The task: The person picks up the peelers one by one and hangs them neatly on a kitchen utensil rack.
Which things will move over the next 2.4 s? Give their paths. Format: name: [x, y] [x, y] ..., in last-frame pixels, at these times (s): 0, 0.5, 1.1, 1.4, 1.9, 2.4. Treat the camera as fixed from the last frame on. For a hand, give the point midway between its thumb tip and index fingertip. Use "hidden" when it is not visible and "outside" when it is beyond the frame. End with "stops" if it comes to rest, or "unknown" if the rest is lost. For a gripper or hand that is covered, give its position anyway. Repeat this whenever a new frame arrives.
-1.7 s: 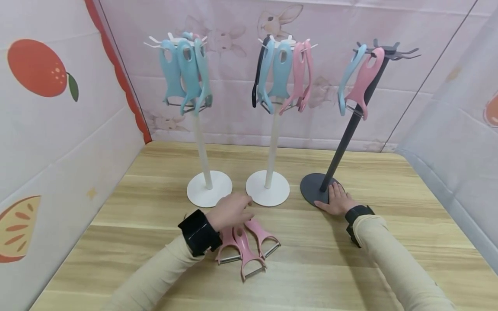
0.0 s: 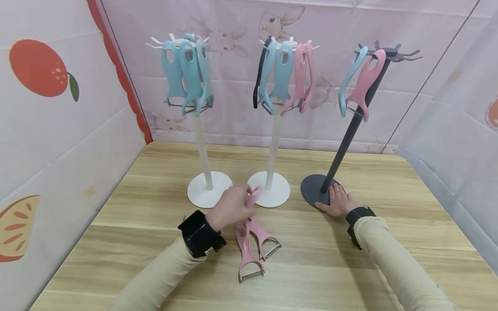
pink peeler: [250, 204] [297, 165] [333, 101] [342, 78] [346, 61] [351, 59]
left hand: [250, 202] [294, 163] [327, 105] [336, 83] [340, 63] [344, 63]

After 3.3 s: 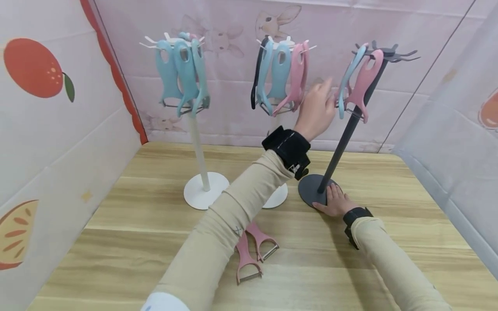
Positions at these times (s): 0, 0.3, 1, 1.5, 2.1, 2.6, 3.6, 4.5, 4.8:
pink peeler: [261, 238] [261, 238] [261, 238] [261, 238] [261, 238] [261, 233] [313, 205] [394, 87] [386, 87]
left hand: [330, 89] [323, 117] [309, 178] [301, 192] [297, 195] stops
right hand: [317, 194] [317, 194] [321, 202] [294, 232] [263, 239] [264, 241] [313, 211] [384, 99] [378, 95]

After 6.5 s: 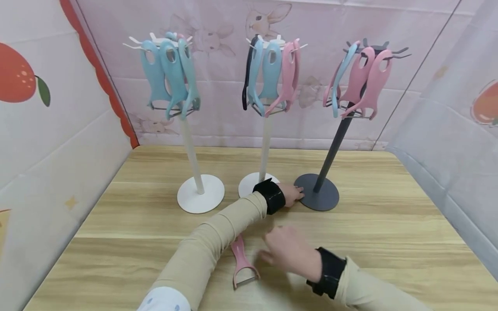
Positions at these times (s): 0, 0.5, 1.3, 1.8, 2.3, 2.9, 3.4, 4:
pink peeler: [241, 261] [238, 255] [245, 259] [244, 265] [265, 262] [316, 215] [351, 155] hidden
right hand: [261, 249] [231, 264] [253, 266] [253, 269] [271, 263] [313, 220] [348, 158] unknown

